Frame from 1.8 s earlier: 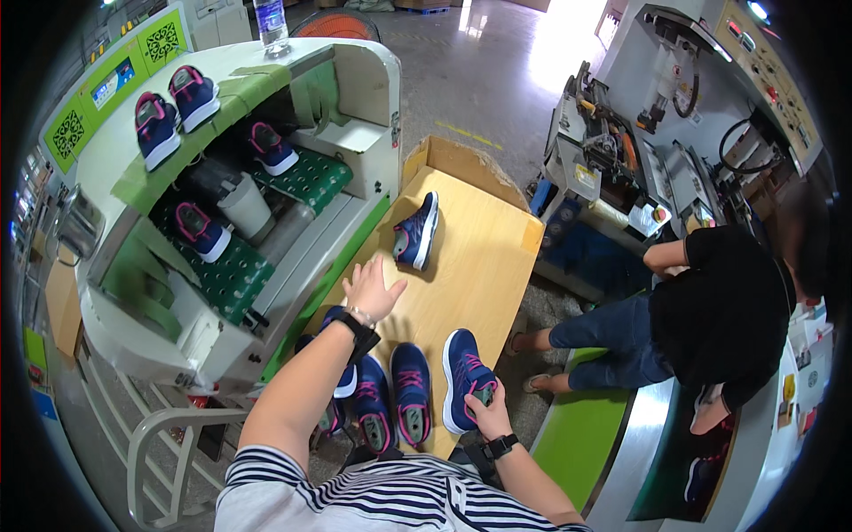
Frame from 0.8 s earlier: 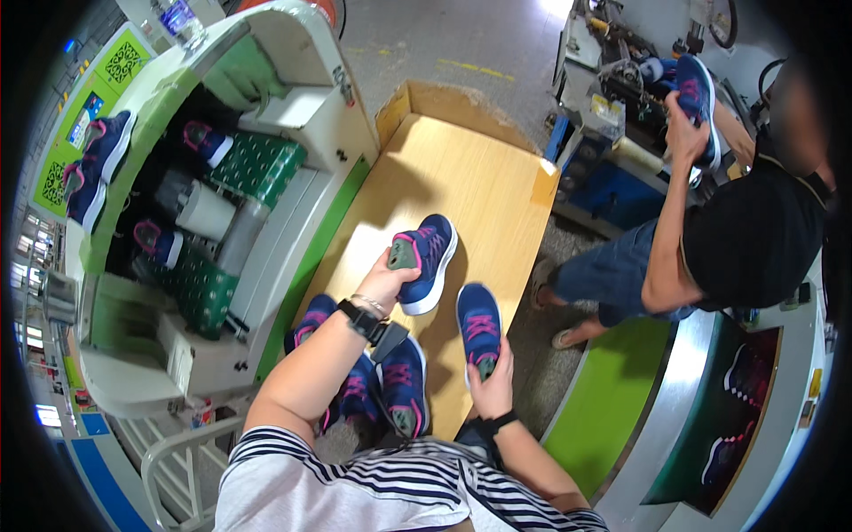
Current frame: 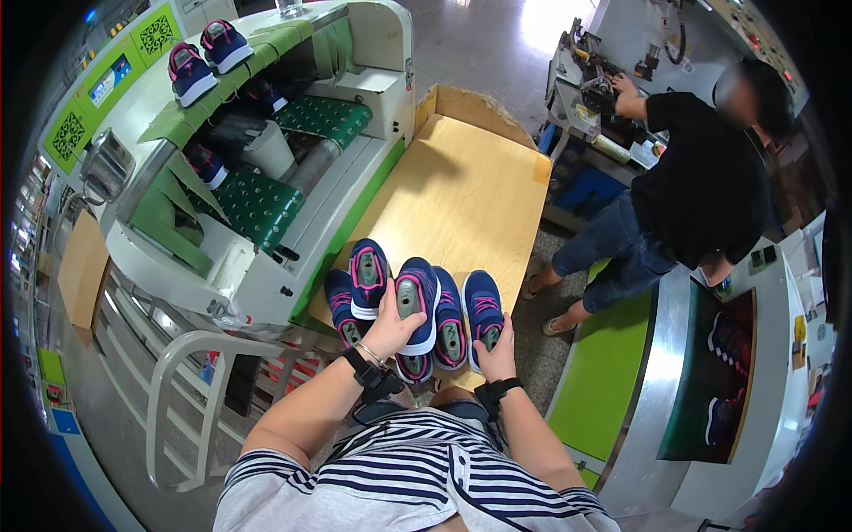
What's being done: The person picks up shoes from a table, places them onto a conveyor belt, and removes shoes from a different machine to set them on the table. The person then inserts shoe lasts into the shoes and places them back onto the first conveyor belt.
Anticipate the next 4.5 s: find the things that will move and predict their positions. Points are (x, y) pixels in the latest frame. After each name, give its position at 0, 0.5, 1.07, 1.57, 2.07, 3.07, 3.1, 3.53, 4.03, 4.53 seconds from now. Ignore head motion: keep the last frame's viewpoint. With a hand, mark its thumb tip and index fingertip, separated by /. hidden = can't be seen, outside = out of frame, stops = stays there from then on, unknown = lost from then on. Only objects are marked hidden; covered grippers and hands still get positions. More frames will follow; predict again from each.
navy sneaker with pink trim: (417, 305) (418, 303) (418, 304) (416, 302) (439, 306) stops
left hand: (424, 316)/(386, 282) (428, 314)/(389, 278) (430, 319)/(392, 281) (431, 304)/(402, 253) (445, 361)/(457, 319) (433, 361)/(448, 331) (435, 357)/(448, 330) (437, 341)/(449, 322) (443, 351)/(454, 329) (448, 352)/(456, 328)
right hand: (478, 344)/(509, 314) (479, 341)/(510, 313) (478, 344)/(509, 315) (474, 349)/(504, 316) (458, 344)/(485, 312) (471, 460)/(475, 457) (474, 468)/(478, 468) (455, 511)/(457, 512) outside unknown

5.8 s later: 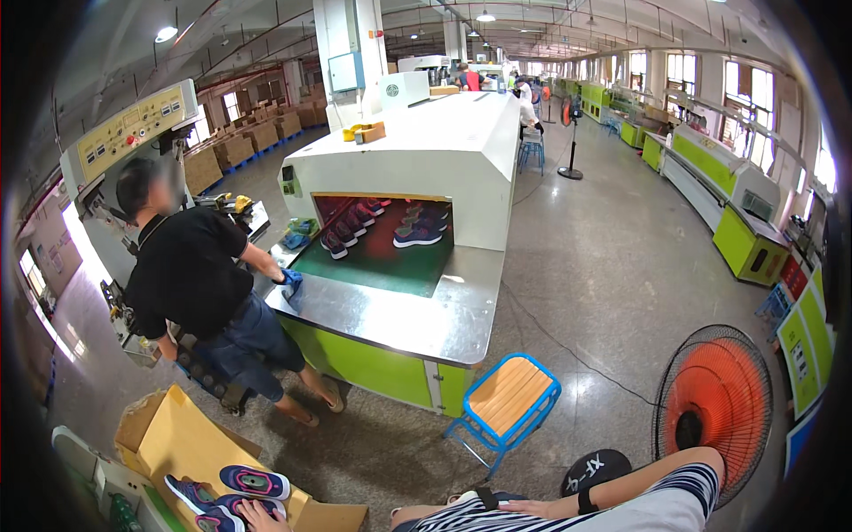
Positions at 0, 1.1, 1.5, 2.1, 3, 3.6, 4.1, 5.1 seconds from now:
left hand: (277, 510)/(254, 501) (275, 510)/(254, 501) (275, 510)/(254, 501) (276, 509)/(254, 500) (261, 509)/(244, 499) (258, 510)/(239, 500) (277, 510)/(255, 503) unknown

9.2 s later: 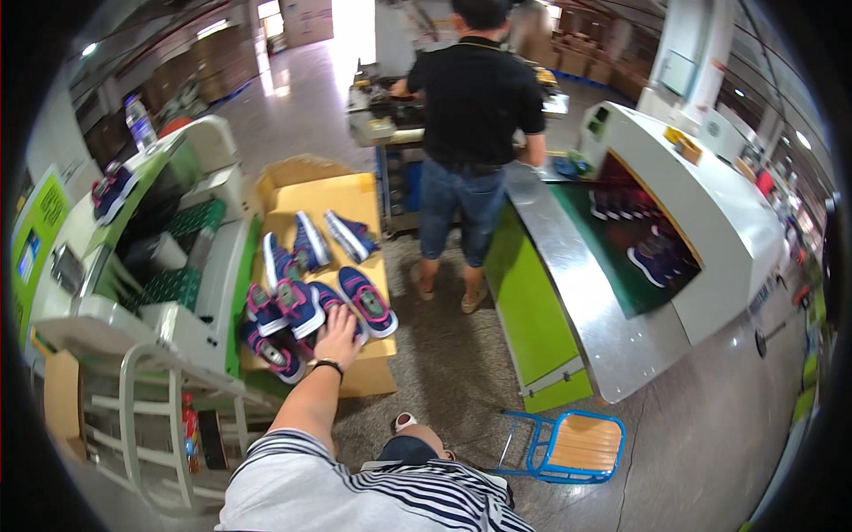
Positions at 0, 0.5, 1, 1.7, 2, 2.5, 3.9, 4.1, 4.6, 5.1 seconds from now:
navy sneaker with pink trim: (366, 301) (366, 301) (366, 301) (366, 301) (366, 301) hidden (178, 205) (176, 195) stops
navy sneaker with pink trim: (350, 235) (350, 235) (350, 235) (350, 235) (342, 238) (304, 231) (162, 223) stops
left hand: (358, 339)/(352, 316) (355, 343)/(348, 319) (355, 347)/(352, 323) (354, 352)/(354, 331) (361, 337)/(352, 317) (328, 245)/(322, 248) (245, 371)/(250, 365) (245, 398)/(247, 396) (250, 295)/(235, 301) (280, 298)/(260, 301)

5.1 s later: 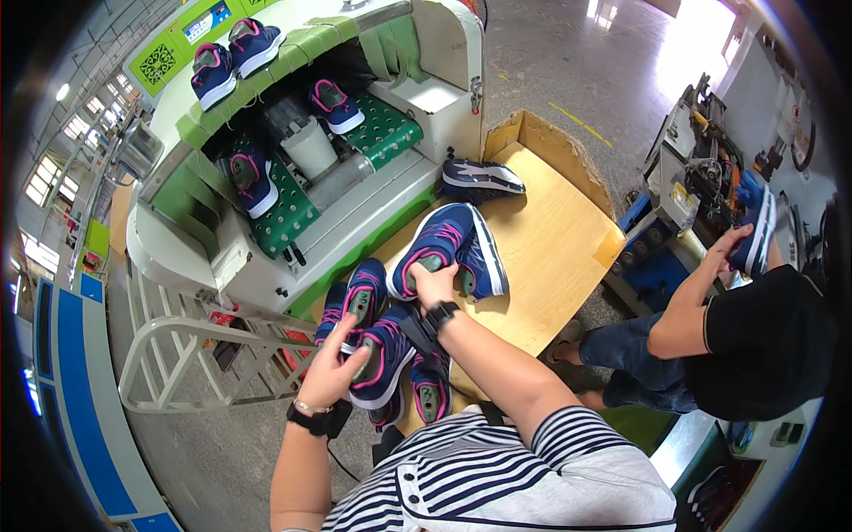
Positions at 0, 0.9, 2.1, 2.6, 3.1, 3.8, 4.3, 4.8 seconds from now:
navy sneaker with pink trim: (379, 356) (375, 349) (344, 116) (339, 109) stops
navy sneaker with pink trim: (482, 257) (482, 257) (482, 257) (482, 257) (482, 257) (457, 260) (475, 248) (279, 213)
navy sneaker with pink trim: (431, 250) (269, 213) (259, 178) stops
navy sneaker with pink trim: hidden hidden hidden (472, 193) (473, 216) (522, 281) (530, 276) (351, 122)
left hand: (366, 354)/(354, 319) (251, 237)/(296, 221) (302, 281)/(324, 275) (286, 370)/(301, 357) (319, 353)/(333, 342) (465, 280)/(457, 285) (471, 263)/(472, 252) (303, 237)/(257, 222)
right hand: (412, 263)/(448, 257) (393, 397)/(349, 349) (367, 137)/(368, 97) (480, 223)/(499, 187) (491, 243)/(490, 204) (515, 323)/(547, 298) (529, 316)/(553, 289) (373, 155)/(383, 114)

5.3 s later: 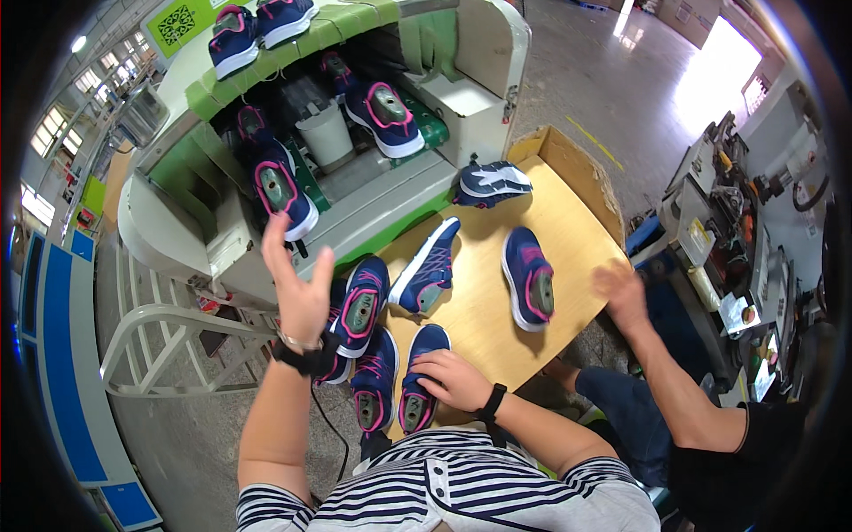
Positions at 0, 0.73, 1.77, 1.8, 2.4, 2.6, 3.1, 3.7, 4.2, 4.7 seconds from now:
navy sneaker with pink trim: (493, 184) (493, 184) (547, 241) (549, 257) (537, 337) (509, 327) (374, 135) (353, 145) stops
navy sneaker with pink trim: (527, 277) (494, 258) (479, 289) (479, 289) (481, 329) (405, 304) (284, 203) (280, 192) (271, 171) (270, 176)
navy sneaker with pink trim: hidden hidden hidden hidden hidden hidden (411, 230) (449, 227) (458, 239) (484, 259)
left hand: (325, 252)/(287, 219) (452, 320)/(437, 281) (436, 293)/(408, 262) (436, 295)/(411, 261) (475, 341)/(457, 302) (393, 331)/(372, 277) (293, 214)/(253, 183) (289, 176)/(250, 153) (276, 163)/(242, 145) (386, 262)/(348, 212)
right hand: (423, 384)/(416, 371) (473, 266)/(511, 243) (535, 280)/(563, 250) (541, 295)/(576, 267) (532, 360)/(552, 336) (528, 356)/(537, 324) (388, 138)/(406, 106) (475, 219)/(469, 238) (488, 244)/(479, 255) (494, 282)/(518, 274)

